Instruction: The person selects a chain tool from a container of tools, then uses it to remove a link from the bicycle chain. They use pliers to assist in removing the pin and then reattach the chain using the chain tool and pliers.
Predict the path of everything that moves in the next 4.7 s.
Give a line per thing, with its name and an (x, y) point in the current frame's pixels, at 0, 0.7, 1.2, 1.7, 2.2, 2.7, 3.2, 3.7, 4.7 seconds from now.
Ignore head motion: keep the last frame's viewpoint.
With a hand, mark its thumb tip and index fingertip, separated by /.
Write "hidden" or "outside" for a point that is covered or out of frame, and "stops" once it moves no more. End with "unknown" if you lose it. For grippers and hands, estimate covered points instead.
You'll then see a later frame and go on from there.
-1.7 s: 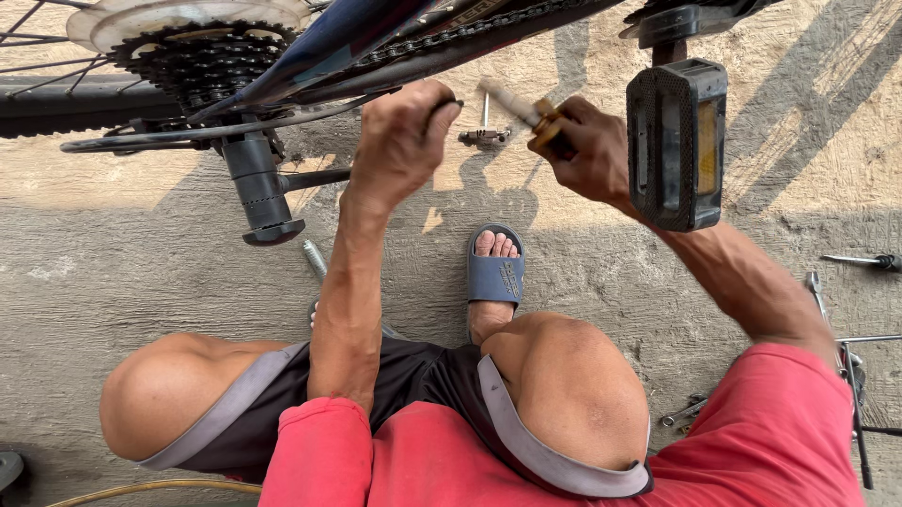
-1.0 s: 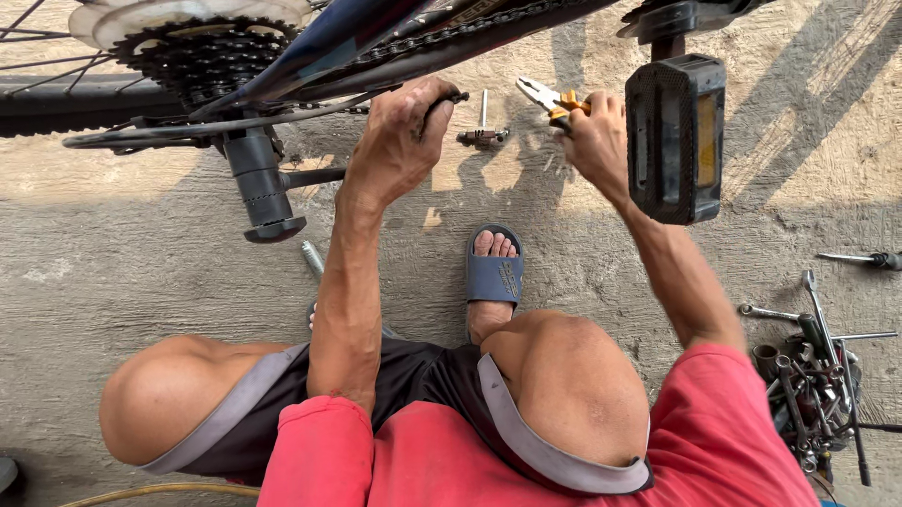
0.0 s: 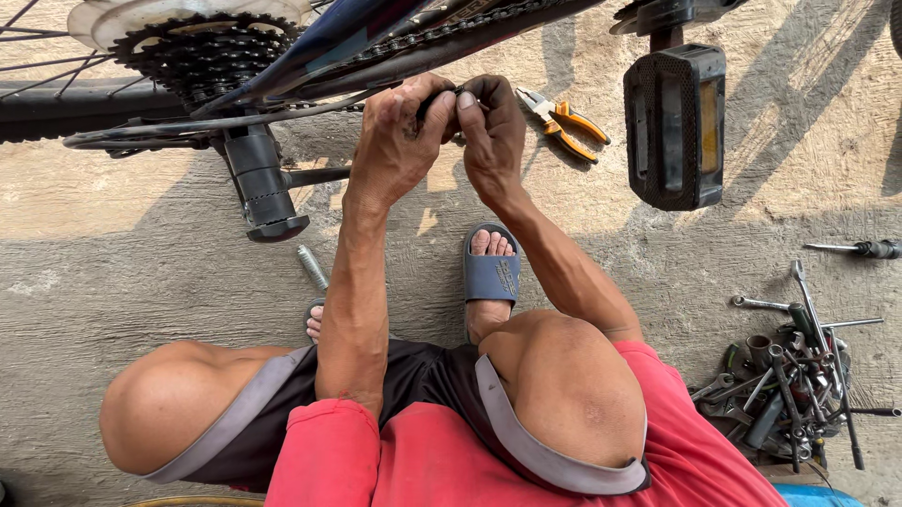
bicycle chain: (457, 92) (450, 82) (452, 78) (445, 74) (449, 81) (450, 78) (541, 49) (542, 48) (511, 55)
left hand: (452, 95)/(451, 91) (442, 93)/(444, 85) (448, 80)/(447, 81) (441, 79)/(439, 73) (443, 84)/(440, 85) (452, 85)/(448, 79) (534, 68)/(536, 63) (534, 64)/(533, 55) (504, 60)/(505, 58)
right hand: (466, 94)/(464, 99) (573, 83)/(578, 74) outside outside unknown

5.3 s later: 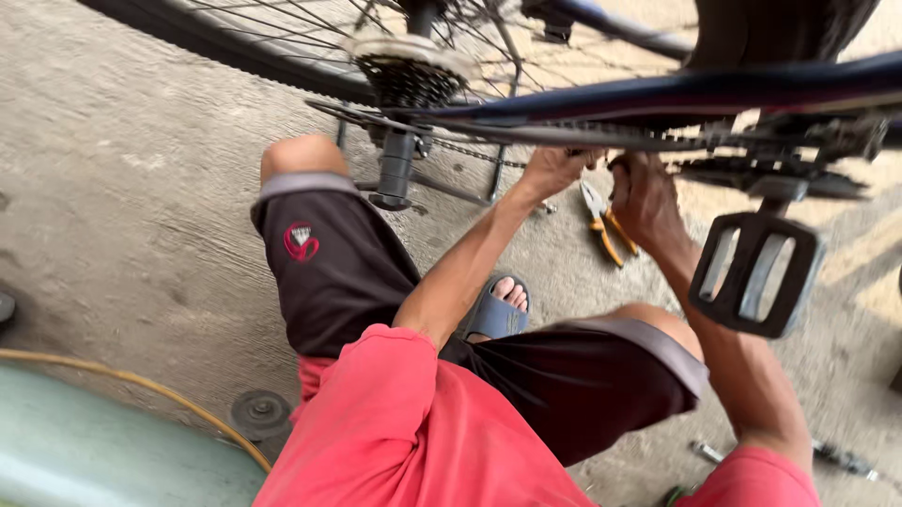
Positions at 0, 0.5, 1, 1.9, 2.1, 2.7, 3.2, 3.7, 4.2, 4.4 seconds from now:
bicycle chain: (598, 154) (603, 157) (596, 162) (610, 165) (608, 166) (411, 153) (618, 165) (625, 163) stops
left hand: (606, 153)/(603, 147) (603, 160)/(603, 156) (590, 163)/(589, 151) (587, 171)/(602, 171) (593, 170)/(600, 166) (587, 168)/(619, 158) (604, 171)/(618, 155) (605, 169)/(624, 153) stops
right hand: (622, 168)/(619, 152) (618, 175)/(620, 171) (623, 169)/(623, 168) (620, 166)/(617, 159) (622, 167)/(620, 159) (625, 162)/(627, 158) (621, 165)/(630, 159) (617, 175)/(629, 165) (627, 173)/(633, 167) (630, 180)/(637, 170)

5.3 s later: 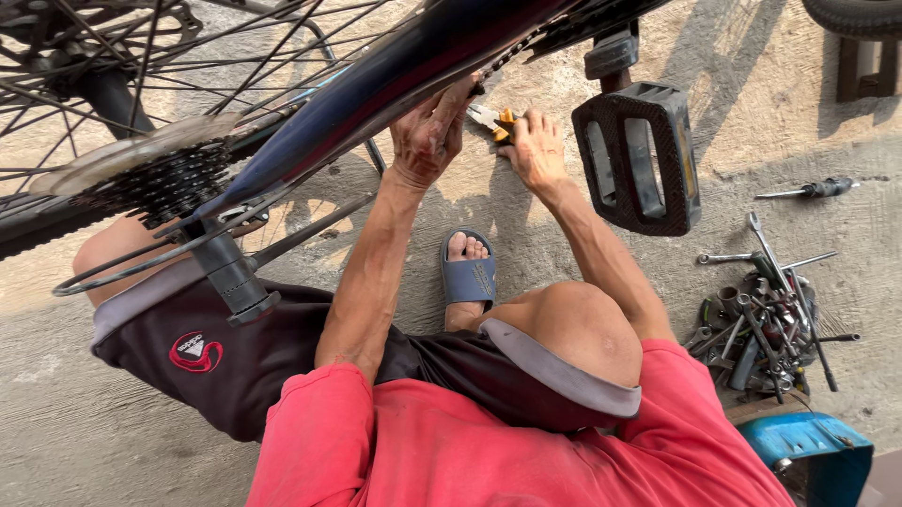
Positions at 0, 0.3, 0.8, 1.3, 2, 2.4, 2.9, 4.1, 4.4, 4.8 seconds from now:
orange-handled pliers: (502, 127) (517, 131) (528, 123) (520, 138) (476, 211) (489, 206) (498, 202) (529, 268) stops
bicycle chain: (485, 73) (484, 71) (489, 71) (494, 76) (496, 66) (439, 102) (443, 81) (449, 87) (451, 81) (456, 79)
left hand: (469, 93)/(476, 72) (467, 90)/(476, 67) (464, 92)/(483, 74) (479, 96)/(481, 84) (488, 87)/(472, 80) (568, 112)/(526, 67) (554, 99)/(539, 93) (439, 100)/(438, 91) (439, 98)/(436, 83) (442, 94)/(416, 74)
right hand: (501, 148)/(524, 123) (513, 156)/(527, 146) (597, 122)/(605, 104) (593, 117)/(599, 85) (552, 123)/(565, 91) (555, 104)/(561, 75) (566, 99)/(580, 95) (519, 86)/(521, 70) (519, 48)/(515, 46) (502, 65)/(490, 64)

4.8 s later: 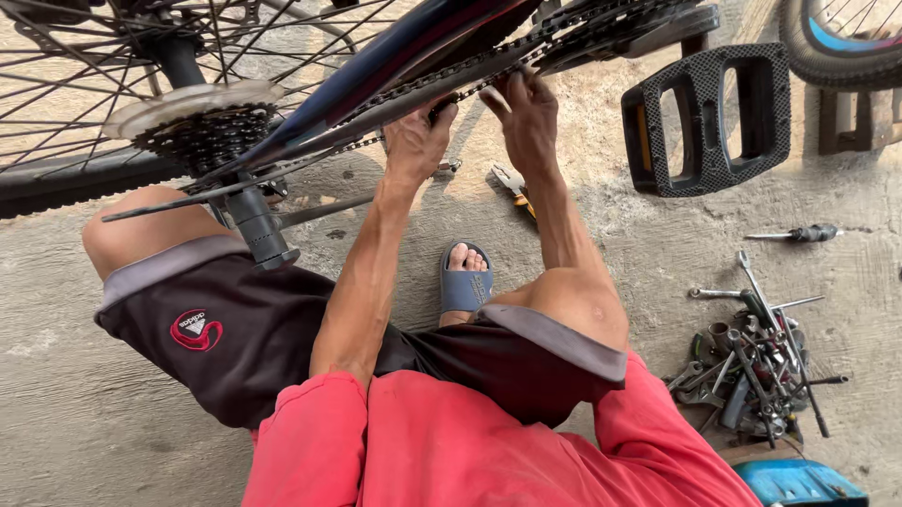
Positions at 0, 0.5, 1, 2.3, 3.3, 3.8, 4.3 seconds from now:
orange-handled pliers: (517, 194) (517, 194) hidden (503, 135) (483, 128) (500, 124) (526, 138)
bicycle chain: (468, 93) (468, 109) (473, 108) (468, 116) (467, 112) (426, 129) (415, 135)
left hand: (455, 103)/(433, 84) (459, 114)/(462, 119) (457, 116)/(457, 126) (466, 124)/(461, 121) (468, 118)/(460, 125) (537, 133)/(499, 79) (520, 131)/(503, 78)
right hand: (511, 85)/(500, 83) (494, 131)/(484, 128) (475, 106)/(468, 116) (565, 127)/(567, 96) (554, 87)/(551, 70) (529, 102)/(562, 88) (572, 144)/(548, 82)

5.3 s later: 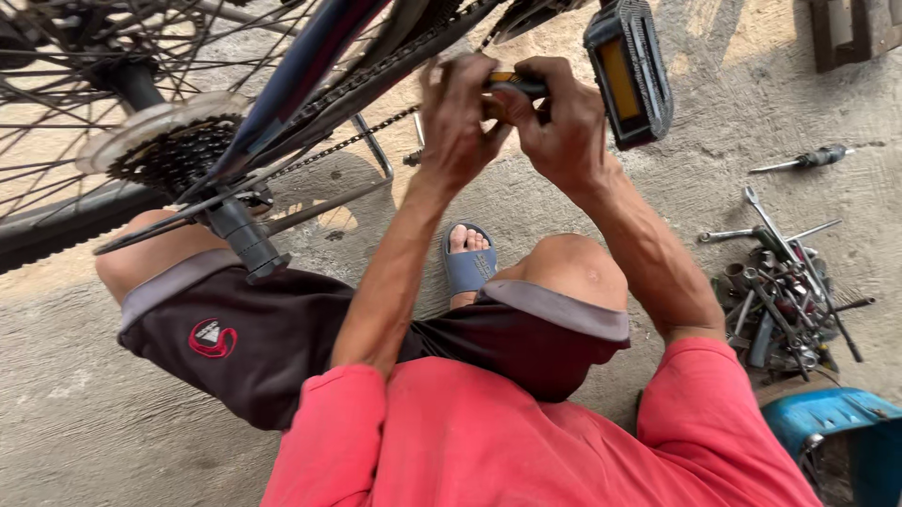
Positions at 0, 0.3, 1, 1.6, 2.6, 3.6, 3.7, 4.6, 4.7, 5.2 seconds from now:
orange-handled pliers: (507, 89) (488, 94) (544, 151) (554, 138) (554, 138) (539, 131) (544, 134) (536, 140) stops
bicycle chain: (409, 111) (433, 95) (439, 99) (440, 95) (449, 85) (442, 81) (442, 84) (381, 71) (361, 80) (400, 54)
left hand: (516, 106)/(482, 70) (440, 107)/(426, 82) (438, 106)/(443, 108) (428, 94)/(438, 105) (448, 94)/(437, 71) (434, 97)/(431, 96) (432, 96)/(433, 100) (367, 119)/(363, 82) (358, 118)/(359, 107) (360, 201)/(351, 180)
right hand: (503, 90)/(523, 66) (533, 107)/(549, 85) (568, 123)/(569, 122) (450, 78)/(445, 95) (474, 60)/(461, 79) (518, 153)/(546, 120) (539, 162)/(555, 133) (487, 55)/(493, 16) (479, 57)/(481, 13) (655, 96)/(714, 66)

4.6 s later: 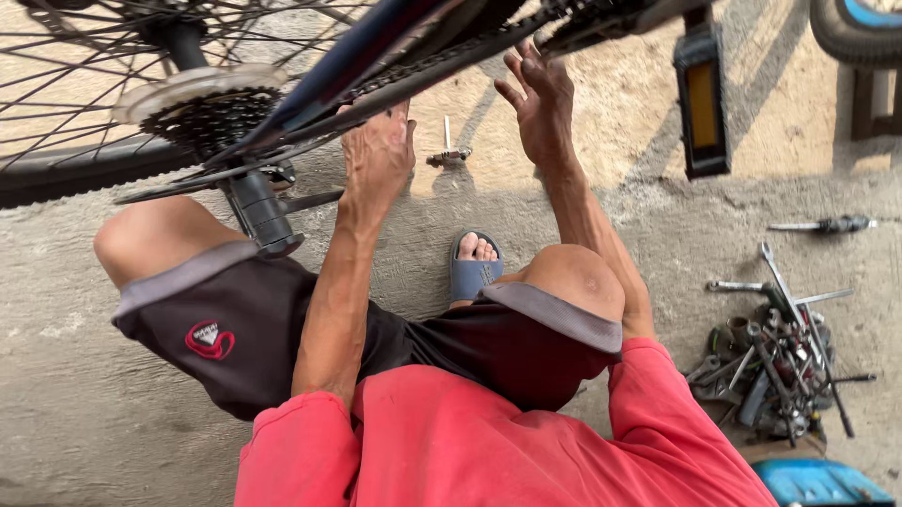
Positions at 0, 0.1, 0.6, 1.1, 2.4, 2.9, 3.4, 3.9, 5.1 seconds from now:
bicycle chain: (423, 70) (402, 77) (447, 58) (447, 58) (477, 58) (445, 90) outside outside (472, 70)
black bicycle pedal and crank: (702, 104) (702, 104) (702, 104) (798, 74) (575, 95) (575, 95) (575, 95) (575, 95) (501, 163)
left hand: (400, 115)/(402, 78) (391, 112)/(393, 102) (380, 195)/(375, 173) (311, 235)/(261, 242) (537, 70)/(542, 63) (385, 66)/(370, 57) (399, 54)/(415, 24) (397, 70)/(420, 39) (351, 84)/(316, 44)
right hand: (529, 71)/(540, 34) (521, 72)/(529, 29) (692, 139)/(757, 119) (779, 84)/(823, 79) (572, 7)/(552, 7) (516, 34)/(506, 39) outside outside (497, 153)/(502, 127)

